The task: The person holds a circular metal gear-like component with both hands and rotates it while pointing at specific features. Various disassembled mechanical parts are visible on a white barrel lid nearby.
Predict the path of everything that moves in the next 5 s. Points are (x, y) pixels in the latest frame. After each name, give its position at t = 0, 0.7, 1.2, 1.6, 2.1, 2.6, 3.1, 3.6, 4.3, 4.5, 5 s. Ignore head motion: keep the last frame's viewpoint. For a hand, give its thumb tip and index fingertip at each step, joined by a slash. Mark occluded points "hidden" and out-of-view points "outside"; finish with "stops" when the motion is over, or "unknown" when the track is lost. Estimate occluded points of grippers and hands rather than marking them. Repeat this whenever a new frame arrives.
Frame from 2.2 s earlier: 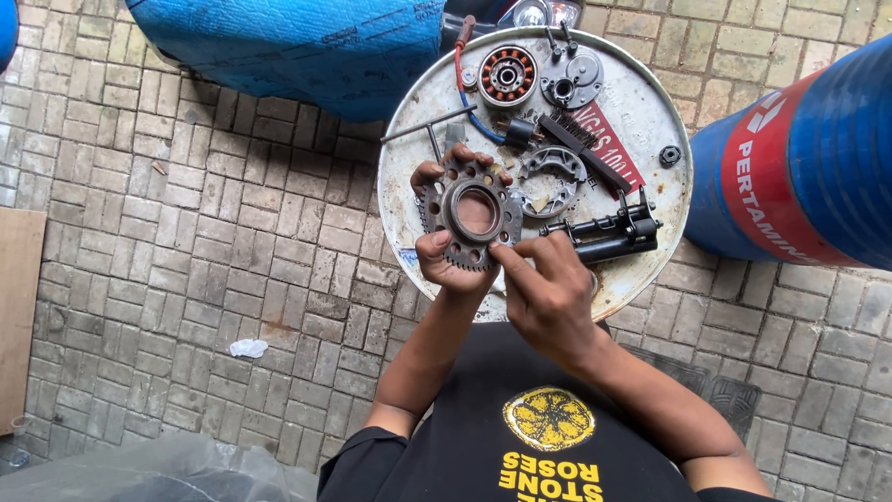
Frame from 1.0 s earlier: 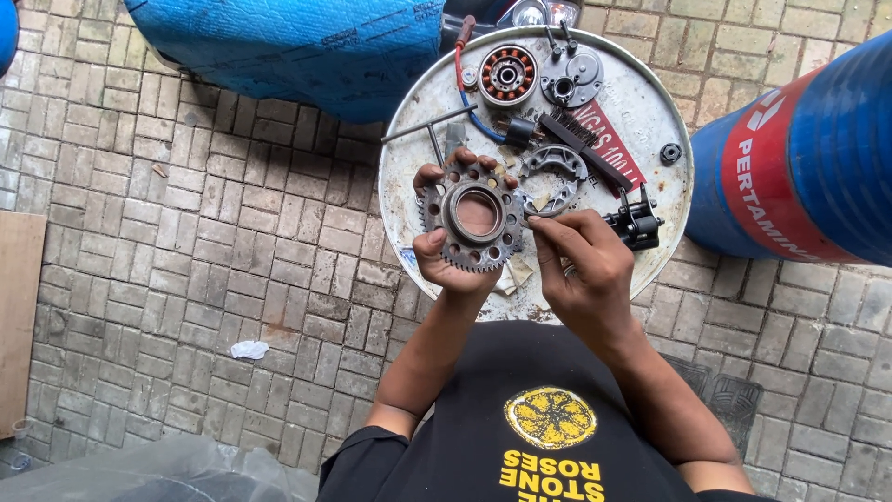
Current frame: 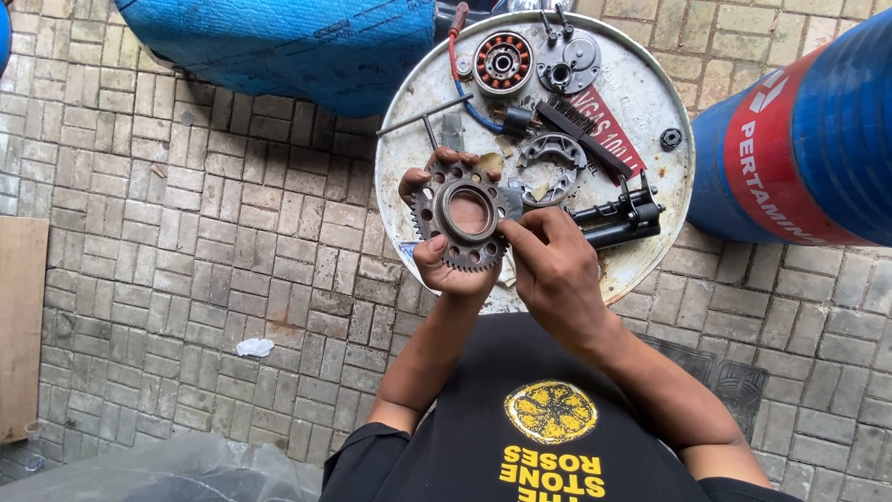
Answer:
round perforated metal gear: (466, 212) (470, 215) (467, 214) (467, 214) (472, 217) (479, 209) (477, 210) (499, 209) (489, 208) (472, 208) (458, 210)
left hand: (443, 239)/(423, 182) (434, 239)/(427, 176) (428, 235)/(425, 173) (428, 234)/(426, 172) (432, 235)/(430, 173) (427, 202)/(457, 160) (444, 192)/(450, 158) (484, 179)/(503, 149) (441, 195)/(478, 129) (434, 227)/(439, 151) (419, 237)/(416, 141)
right hand: (516, 234)/(500, 229) (514, 230)/(504, 220) (498, 241)/(499, 223) (505, 230)/(499, 227) (506, 237)/(513, 227) (540, 199)/(540, 196) (516, 222)/(508, 224) (521, 229)/(519, 214) (512, 245)/(513, 241) stops

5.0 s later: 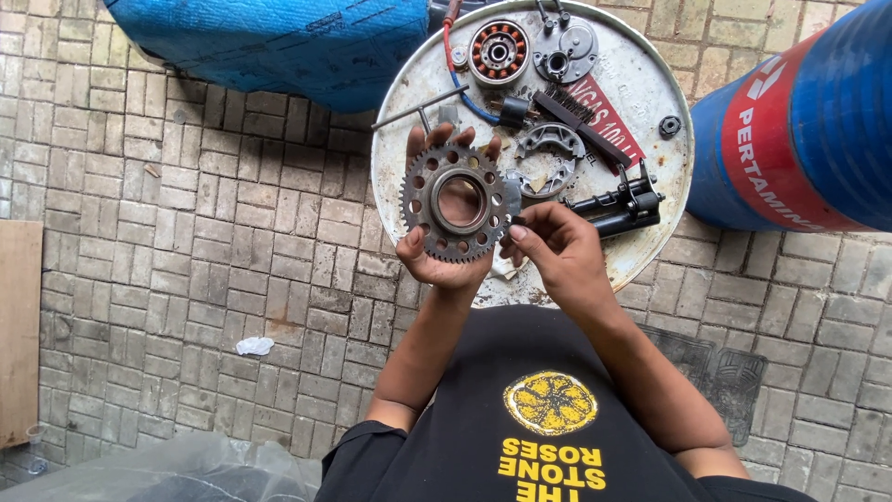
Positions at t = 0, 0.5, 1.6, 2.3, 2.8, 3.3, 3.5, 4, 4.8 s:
round perforated metal gear: (456, 202) (484, 199) (456, 205) (464, 207) (466, 211) (472, 209) stops
left hand: (417, 230)/(412, 133) (455, 212)/(454, 129) (447, 242)/(405, 172) (452, 249)/(413, 173) (455, 252)/(420, 172) (456, 251)/(422, 168) (452, 249)/(429, 162) (461, 244)/(435, 160) (458, 251)/(437, 163)
right hand: (515, 232)/(515, 228) (525, 214)/(527, 211) (503, 230)/(510, 246) (507, 233)/(516, 248) (501, 249)/(512, 262) (507, 247)/(515, 259) (502, 257)/(513, 264) (512, 234)/(515, 248) (510, 231)/(521, 246)

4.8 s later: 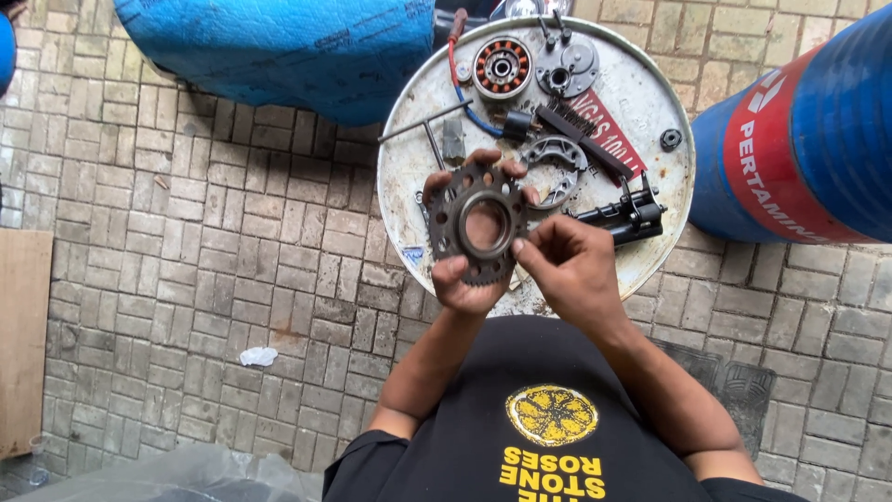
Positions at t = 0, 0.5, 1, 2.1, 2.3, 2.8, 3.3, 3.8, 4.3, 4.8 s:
round perforated metal gear: (479, 224) (486, 219) (494, 220) (479, 210) (478, 211) (482, 209) (479, 205) (473, 198) (466, 208) (472, 213)
left hand: (463, 261)/(443, 176) (466, 257)/(448, 169) (475, 248)/(472, 161) (453, 224)/(448, 152) (450, 223)/(450, 148) (453, 214)/(454, 146) (455, 214)/(446, 144) (448, 218)/(437, 139) (442, 235)/(424, 154) (460, 238)/(425, 179)
right hand: (514, 242)/(525, 257) (521, 261)/(528, 269) (517, 261)/(538, 213) (500, 274)/(498, 252) (513, 256)/(507, 252) (535, 234)/(526, 228) (520, 259)/(500, 254) (511, 262)/(497, 255) (520, 256)/(512, 248) (517, 243)/(516, 232)

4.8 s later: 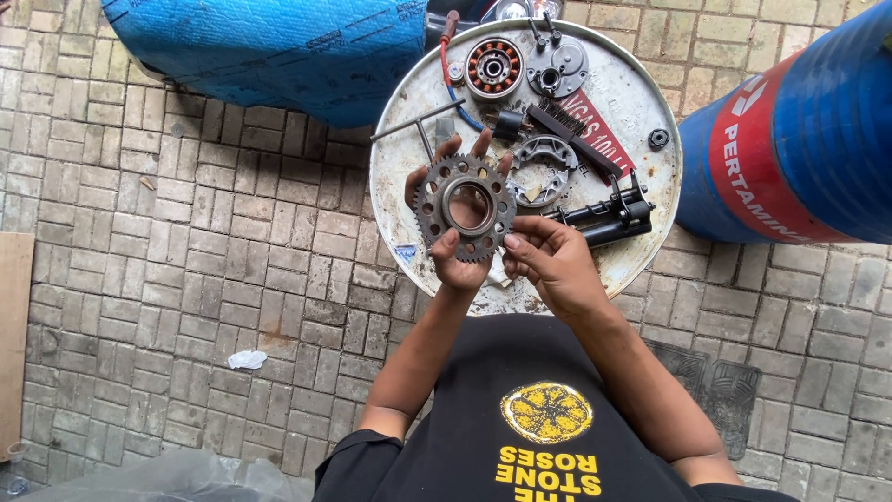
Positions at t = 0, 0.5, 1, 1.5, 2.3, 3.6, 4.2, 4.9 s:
round perforated metal gear: (466, 208) (462, 212) (488, 212) (534, 200) (529, 184) (530, 192) (528, 193) (525, 186)
left hand: (454, 231)/(420, 172) (425, 221)/(425, 163) (468, 241)/(447, 165) (514, 233)/(495, 148) (509, 215)/(497, 127) (515, 224)/(493, 141) (516, 224)/(491, 147) (510, 216)/(488, 136)
right hand: (510, 239)/(509, 228) (494, 238)/(497, 271) (527, 232)/(529, 263) (573, 219)/(589, 253) (542, 227)/(568, 255) (561, 224)/(572, 247) (564, 215)/(578, 235) (555, 217)/(570, 235)

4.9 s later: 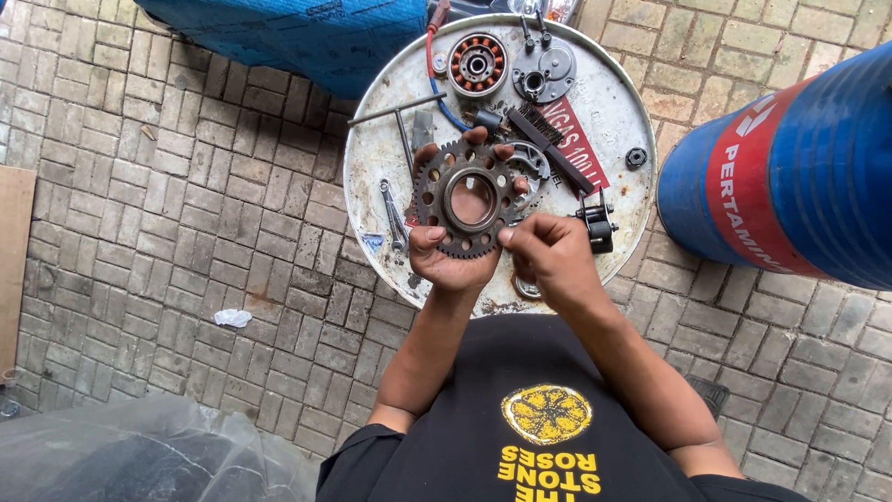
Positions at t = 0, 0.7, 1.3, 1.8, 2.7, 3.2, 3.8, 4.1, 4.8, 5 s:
right hand: (500, 232)/(513, 251) (495, 241)/(513, 262) (498, 228)/(509, 255) (500, 239)/(508, 265) (504, 248)/(508, 248) (509, 240)/(517, 238) (501, 250)/(515, 245) (510, 237)/(529, 230) (512, 230)/(536, 225) (507, 239)/(531, 234)

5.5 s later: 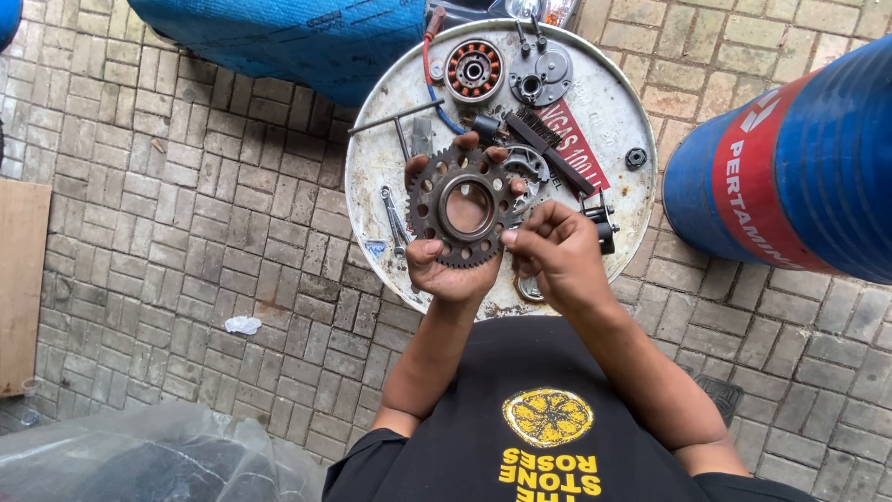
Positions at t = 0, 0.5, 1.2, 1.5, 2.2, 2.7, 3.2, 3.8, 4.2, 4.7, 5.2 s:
right hand: (507, 234)/(531, 229) (507, 238)/(535, 235) (511, 239)/(542, 237) (505, 244)/(542, 254) (499, 258)/(526, 256) (502, 264)/(513, 255) (493, 253)/(511, 252) (491, 239)/(506, 242) (490, 233)/(507, 242) (495, 233)/(513, 245) (492, 235)/(505, 247)

